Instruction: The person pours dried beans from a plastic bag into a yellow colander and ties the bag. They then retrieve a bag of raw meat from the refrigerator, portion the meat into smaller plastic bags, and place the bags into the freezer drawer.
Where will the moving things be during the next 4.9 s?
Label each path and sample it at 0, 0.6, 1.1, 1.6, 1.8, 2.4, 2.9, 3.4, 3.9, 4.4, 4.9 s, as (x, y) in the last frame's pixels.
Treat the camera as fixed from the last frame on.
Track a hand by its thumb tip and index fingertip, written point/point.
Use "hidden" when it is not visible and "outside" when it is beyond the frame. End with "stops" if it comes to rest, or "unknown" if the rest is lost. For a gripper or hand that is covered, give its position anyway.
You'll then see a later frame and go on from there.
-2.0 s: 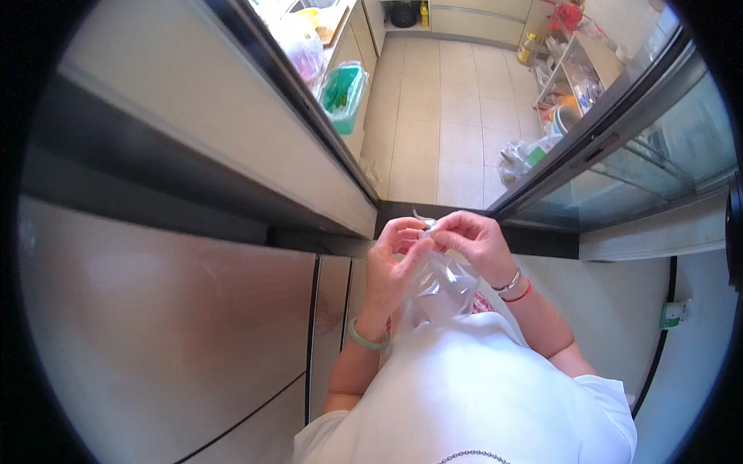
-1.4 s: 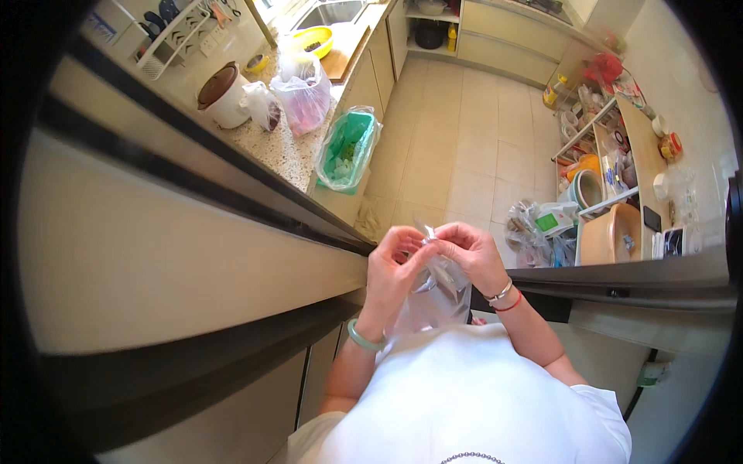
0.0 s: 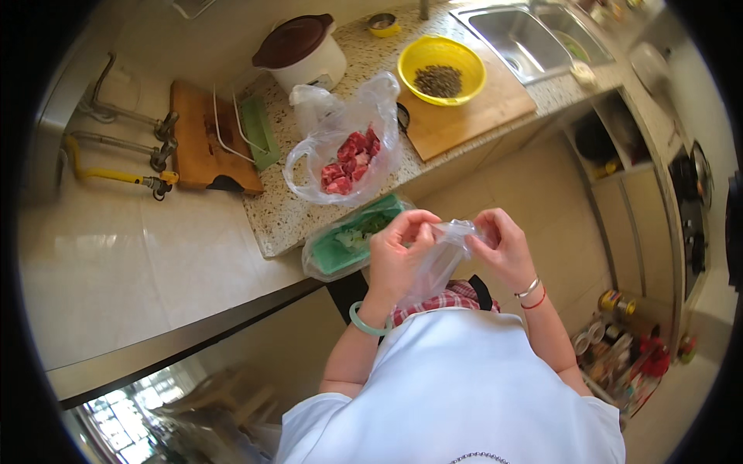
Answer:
small clear plastic bag: (439, 258) (433, 180) (449, 178) (434, 202) (433, 195) (400, 194) (409, 200) (387, 209) (381, 209) (375, 213) (375, 212)
large translucent carrier bag of meat: (346, 151) (346, 151) (346, 151) (346, 151) (346, 151) (346, 151) (346, 151) (346, 151) (346, 151) (346, 158) (307, 154)
left hand: (426, 225)/(435, 222) (439, 179)/(425, 181) (434, 202)/(426, 197) (398, 218)/(390, 219) (408, 209)/(405, 204) (378, 216)/(384, 203) (401, 199)/(415, 163) (396, 205)/(388, 175) (359, 225)/(374, 180) (353, 235)/(369, 187) (352, 235)/(366, 190)
right hand: (472, 239)/(480, 226) (462, 155)/(459, 157) (443, 147)/(440, 151) (464, 188)/(445, 175) (442, 166)/(429, 162) (407, 159)/(404, 157) (369, 178)/(367, 174) (424, 228)/(395, 211) (363, 134)/(365, 133) (365, 144)/(361, 139) (366, 152)/(350, 133)

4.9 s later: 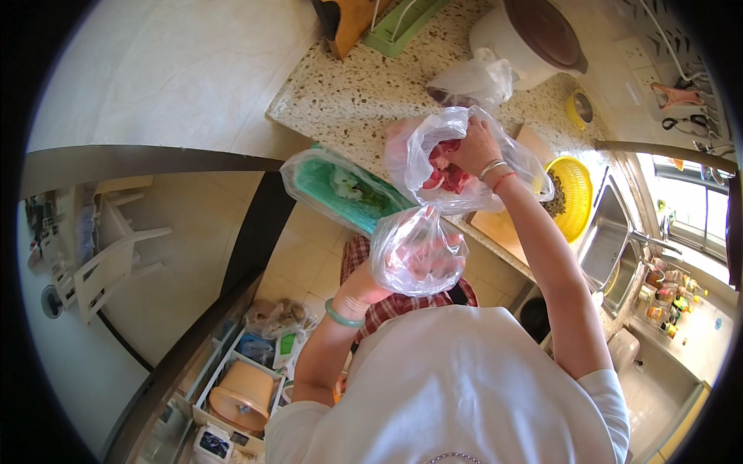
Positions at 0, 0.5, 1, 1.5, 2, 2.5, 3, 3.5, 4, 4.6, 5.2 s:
small clear plastic bag: (418, 252) (428, 242) (437, 259) (448, 267) (431, 253) (427, 257) (437, 260) (434, 258) (431, 255) (420, 227) (430, 237)
handful of dark red meat chunks: (455, 154) (503, 174) (442, 254) (448, 276) (434, 259) (430, 267) (442, 266) (439, 267) (436, 266) (426, 236) (435, 251)
left hand: (383, 253)/(429, 213) (402, 252)/(433, 201) (427, 253)/(453, 210) (437, 272)/(470, 244) (404, 235)/(445, 227) (396, 229)/(437, 227) (405, 236)/(438, 230) (404, 227)/(444, 214) (412, 232)/(435, 204) (400, 198)/(423, 176) (396, 223)/(433, 198)
right hand: (448, 153)/(460, 125) (498, 207)/(495, 163) (469, 276)/(470, 221) (495, 239)/(492, 240) (474, 208)/(482, 204) (445, 184)/(444, 170) (434, 178)/(429, 161) (429, 179)/(423, 165) (455, 176)/(456, 160) (443, 173)/(448, 157) (467, 186)/(463, 168)

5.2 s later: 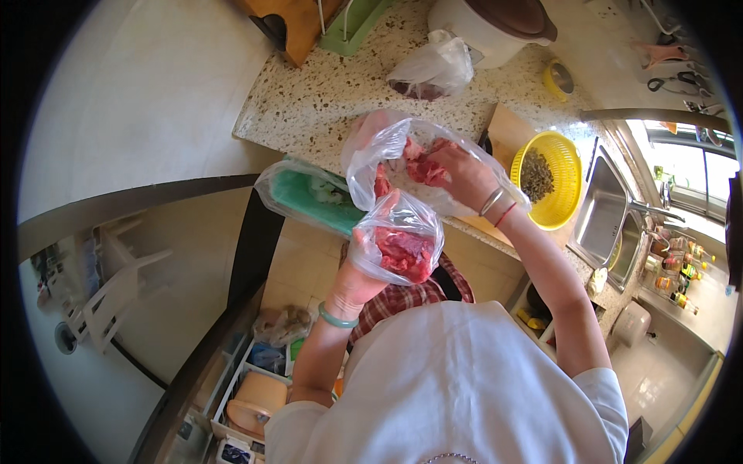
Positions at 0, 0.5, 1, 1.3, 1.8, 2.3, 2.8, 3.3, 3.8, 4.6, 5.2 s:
small clear plastic bag: (397, 238) (399, 238) (407, 231) (412, 228) (434, 261) (437, 260) (431, 269) (404, 276) (407, 265) (417, 238) (404, 267)
handful of dark red meat chunks: (404, 252) (406, 250) (415, 240) (424, 242) (441, 280) (442, 275) (429, 277) (404, 282) (406, 275) hidden hidden
red meat chunk: (432, 166) (445, 158) (459, 147) (455, 204) (436, 245) (436, 243) hidden hidden hidden hidden hidden
pale fatty meat chunk with bone: hidden hidden hidden hidden hidden hidden hidden (399, 149) (432, 145) (428, 254) (402, 281)
left hand: (355, 230)/(399, 196) (351, 221)/(399, 203) (364, 213)/(404, 187) (375, 205)/(421, 181) (420, 237)/(448, 217) (425, 239)/(447, 224) (399, 244)/(426, 222) (376, 250)/(399, 235) (371, 242)/(407, 231) (371, 235)/(410, 220) (358, 259)/(397, 247)
right hand: (442, 176)/(435, 158) (443, 171)/(447, 153) (466, 161)/(465, 140) (458, 218)/(453, 188) (455, 240)/(455, 203) (460, 236)/(467, 227) (458, 175)/(455, 171) (403, 162)/(415, 141) (432, 148)/(436, 147) (457, 263)/(449, 242) (422, 175)/(423, 165)

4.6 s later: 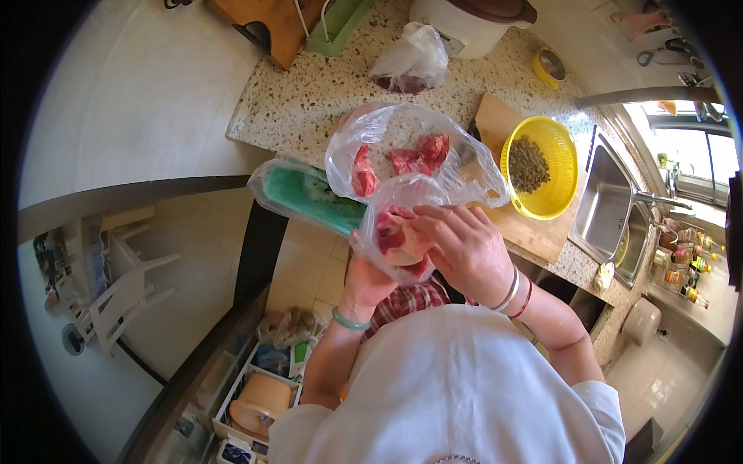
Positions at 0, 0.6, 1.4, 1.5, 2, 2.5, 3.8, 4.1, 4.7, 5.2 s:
small clear plastic bag: (401, 229) (389, 260) (391, 260) (389, 261) (386, 259) (392, 250) (402, 241) (400, 235) (399, 216) (437, 230)
pale fatty meat chunk with bone: (404, 241) (387, 274) (386, 272) (385, 273) (383, 272) (386, 254) (396, 242) (396, 237) (397, 219) hidden
marbled red meat chunk: hidden hidden hidden hidden (416, 143) (419, 142) (420, 143) (421, 144) (417, 196) (452, 221)
red meat chunk: (409, 162) (405, 162) (404, 150) (411, 127) stops
left hand: (352, 226)/(394, 212) (342, 252)/(382, 240) (342, 261)/(380, 242) (341, 261)/(379, 243) (342, 258)/(378, 240) (338, 250)/(387, 222) (347, 242)/(397, 215) (348, 236)/(398, 208) (349, 212)/(397, 187) (395, 219)/(423, 198)
right hand: (436, 250)/(424, 227) (409, 168)/(409, 158) (401, 154)/(408, 135) (407, 150)/(407, 134) (419, 153)/(418, 130) (419, 153)/(420, 131) (428, 142)/(422, 133) (437, 140)/(424, 133) (434, 203)/(423, 166) (461, 237)/(453, 202)

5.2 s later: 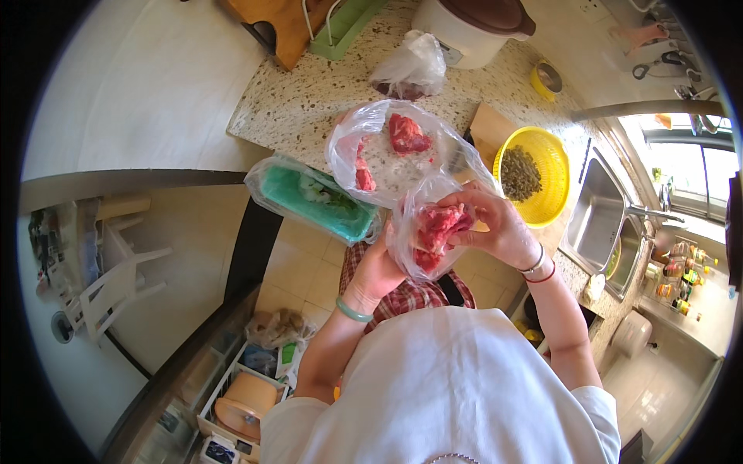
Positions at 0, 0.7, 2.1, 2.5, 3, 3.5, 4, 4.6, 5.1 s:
small clear plastic bag: (427, 230) (292, 105) (302, 105) (292, 99) (291, 99) (276, 117) stops
large translucent carrier bag of meat: (404, 148) (404, 148) (404, 148) (404, 148) (404, 148) (402, 163) (385, 133) (396, 126) (437, 134)
marbled red meat chunk: (442, 223) (287, 92) hidden hidden hidden hidden hidden hidden hidden
left hand: (387, 219)/(416, 201) (256, 111)/(266, 99) (274, 88)/(270, 71) (260, 60)/(260, 60) (261, 105)/(249, 75) (362, 160)/(356, 124) (379, 97)/(376, 75) (453, 129)/(470, 105) (370, 134)/(348, 104)
right hand: (451, 239)/(444, 203) (307, 93)/(291, 74) (296, 79)/(294, 67) (261, 50)/(260, 32) (424, 125)/(426, 108) (464, 151)/(467, 143) (368, 78)/(358, 51) (387, 136)/(395, 115) (426, 137)/(426, 128)

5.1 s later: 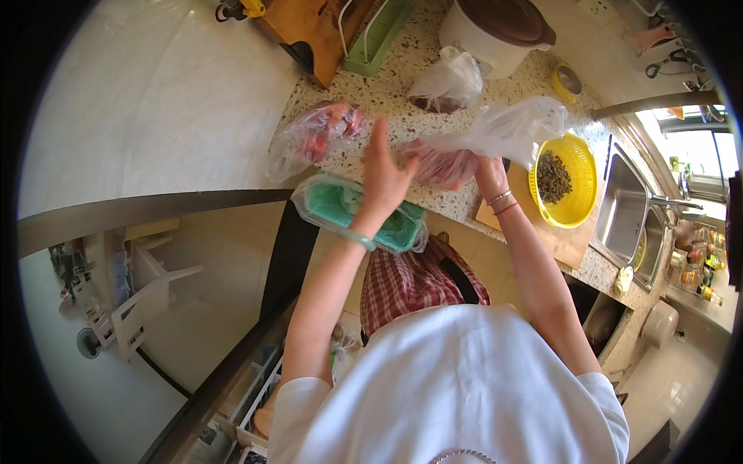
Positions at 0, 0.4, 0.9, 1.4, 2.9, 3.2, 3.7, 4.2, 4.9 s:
large translucent carrier bag of meat: (476, 145) (470, 140) (457, 155) (451, 171) (425, 181) (426, 177) (424, 169) (428, 174) (426, 175)
left hand: (420, 150)/(398, 122) (446, 157)/(444, 155) (425, 170)/(468, 193) (428, 150)/(459, 153) (416, 163)/(416, 158) (411, 167)/(408, 161) (413, 183)/(408, 170) (419, 194)/(412, 178) (417, 191)/(402, 167)
right hand: (467, 149)/(466, 140) (438, 166)/(439, 151) (471, 146)/(453, 158) (494, 196)/(475, 177) (434, 145)/(434, 152) (418, 173)/(420, 175) (417, 186)/(425, 175) (435, 188)/(442, 179) (430, 193)/(438, 188)

